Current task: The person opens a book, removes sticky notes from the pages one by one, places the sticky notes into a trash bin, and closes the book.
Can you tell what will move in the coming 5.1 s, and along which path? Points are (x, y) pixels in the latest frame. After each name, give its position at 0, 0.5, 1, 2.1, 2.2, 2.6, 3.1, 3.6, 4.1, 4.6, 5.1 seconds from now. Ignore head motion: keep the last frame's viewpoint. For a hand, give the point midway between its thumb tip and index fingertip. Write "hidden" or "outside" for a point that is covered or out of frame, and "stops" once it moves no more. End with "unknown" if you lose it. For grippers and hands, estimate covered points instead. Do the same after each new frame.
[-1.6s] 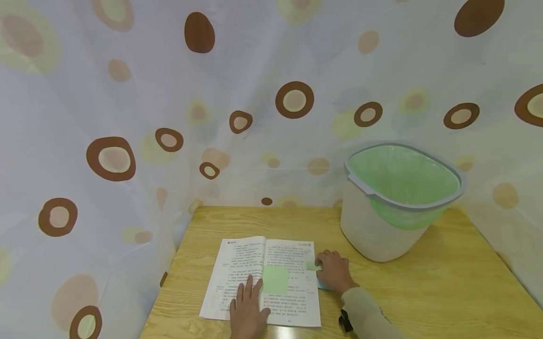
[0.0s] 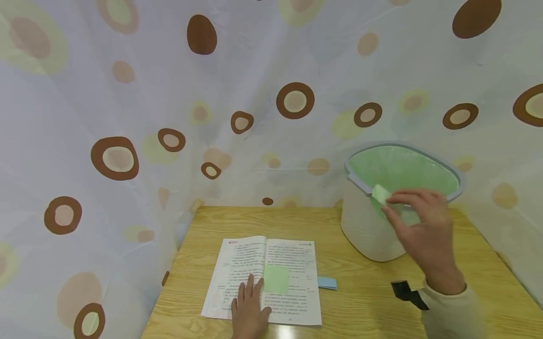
narrow green sticky note: (384, 198) (409, 176) hidden hidden hidden hidden hidden hidden hidden hidden hidden
right hand: (386, 201) (411, 182) (408, 183) (388, 213) (377, 219) (343, 235) (318, 259) (303, 273) (297, 281) (292, 284) (284, 274)

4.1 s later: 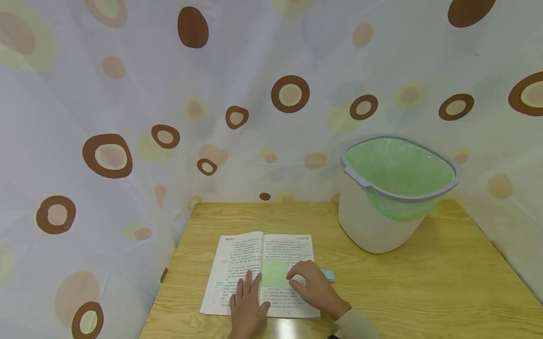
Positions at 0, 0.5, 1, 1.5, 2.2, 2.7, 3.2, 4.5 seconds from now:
square green sticky note: (274, 274) (274, 274) (274, 274) (274, 274) (273, 274) (272, 273) (276, 269) (291, 240)
right hand: (294, 275) (290, 278) (282, 269) (281, 270) (282, 269) (282, 268) (286, 267) (299, 241)

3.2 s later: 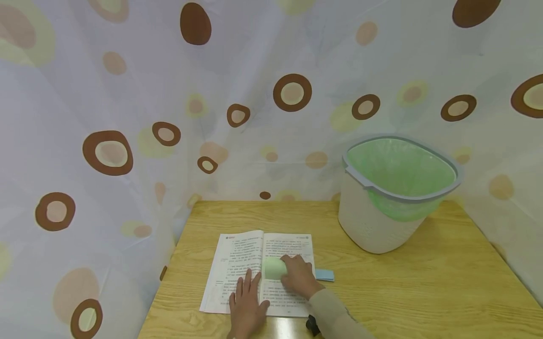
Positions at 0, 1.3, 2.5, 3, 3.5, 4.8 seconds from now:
square green sticky note: (276, 268) (292, 239) (406, 156) (398, 172) (391, 186) (391, 186)
right hand: (286, 266) (300, 241) (414, 171) (412, 165) (413, 166) (362, 209)

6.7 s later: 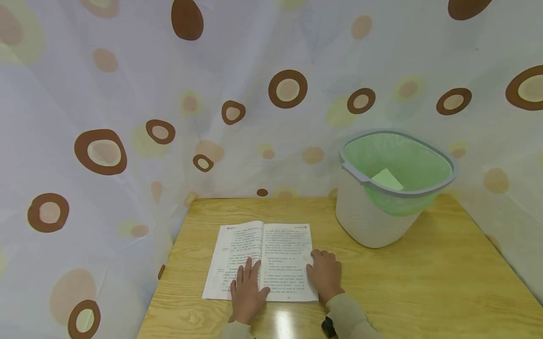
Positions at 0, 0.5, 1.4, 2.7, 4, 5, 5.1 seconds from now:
right hand: (315, 255) (314, 255) (289, 258) (280, 266) (275, 290) (276, 285) (277, 283)

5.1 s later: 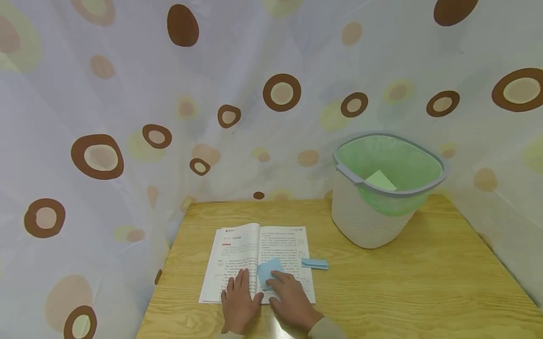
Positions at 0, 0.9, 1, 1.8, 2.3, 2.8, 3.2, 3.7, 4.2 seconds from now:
right hand: (275, 284) (307, 257) (311, 255) (314, 261) (313, 260) (315, 260) (316, 260) (316, 260) (318, 255)

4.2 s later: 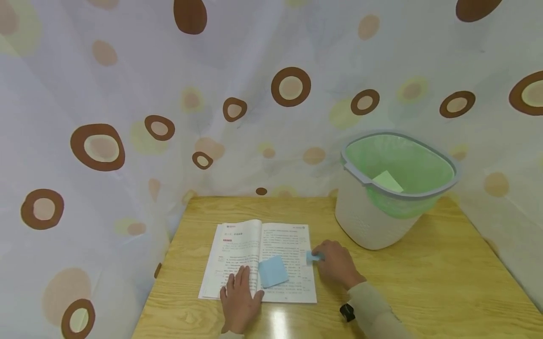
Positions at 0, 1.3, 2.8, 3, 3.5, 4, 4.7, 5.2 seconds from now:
narrow blue sticky note: (316, 257) (414, 159) hidden hidden hidden hidden hidden hidden
right hand: (321, 255) (410, 160) (372, 180) (340, 198) (288, 248) (279, 265) stops

